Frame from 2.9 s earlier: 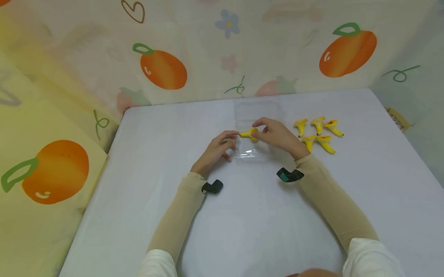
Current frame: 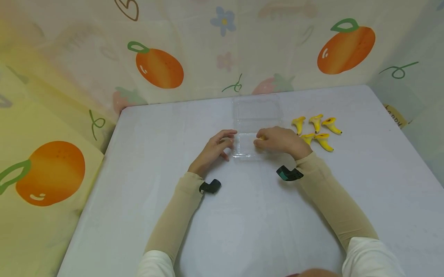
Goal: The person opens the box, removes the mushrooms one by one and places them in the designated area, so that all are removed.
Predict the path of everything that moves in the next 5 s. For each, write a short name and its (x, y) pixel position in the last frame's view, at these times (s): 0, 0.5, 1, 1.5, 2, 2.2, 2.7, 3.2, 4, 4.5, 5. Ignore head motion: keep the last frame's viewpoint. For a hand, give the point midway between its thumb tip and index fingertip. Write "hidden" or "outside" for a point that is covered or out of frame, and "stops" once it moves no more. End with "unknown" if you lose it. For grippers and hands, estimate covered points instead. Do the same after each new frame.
yellow toy peeled banana: (261, 138) (253, 138) (252, 131) (252, 122) (253, 121) (253, 120) (255, 118) (256, 117) (260, 116) (263, 115) (272, 117)
right hand: (252, 142) (249, 135) (249, 131) (249, 127) (250, 127) (250, 125) (252, 124) (255, 122) (258, 120) (262, 119) (270, 121)

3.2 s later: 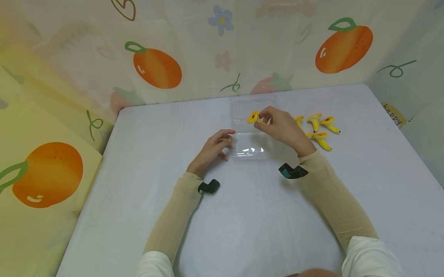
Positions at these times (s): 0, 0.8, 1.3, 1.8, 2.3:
yellow toy peeled banana: (255, 117) (258, 116) (261, 114) (270, 116) (283, 116)
right hand: (253, 122) (257, 120) (260, 119) (268, 121) (278, 121)

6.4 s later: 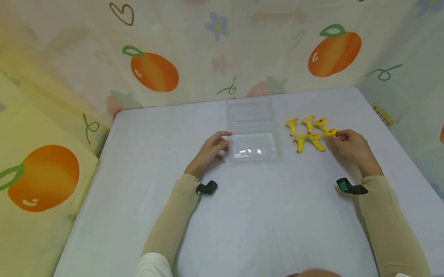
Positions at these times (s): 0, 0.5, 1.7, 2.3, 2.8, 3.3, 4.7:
right hand: (328, 137) (327, 138) (330, 133) (330, 132) (329, 133) (329, 133) (308, 128)

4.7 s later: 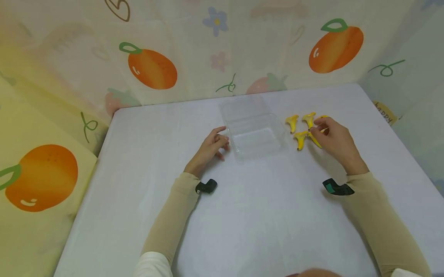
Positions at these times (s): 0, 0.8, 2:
right hand: (308, 126) (278, 117) (275, 110)

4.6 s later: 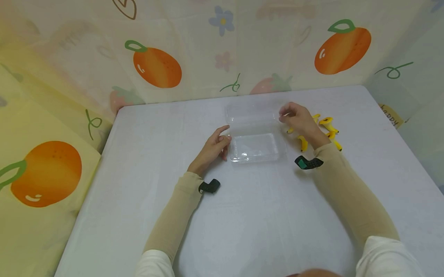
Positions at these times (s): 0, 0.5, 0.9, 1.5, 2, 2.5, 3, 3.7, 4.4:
left hand: (226, 132) (225, 131) (225, 131) (224, 131) (218, 143) (230, 161) (229, 159) (228, 156) (227, 156)
right hand: (275, 117) (280, 120) (274, 121) (272, 126) (270, 126) (271, 125) (278, 145) (277, 154) (276, 154)

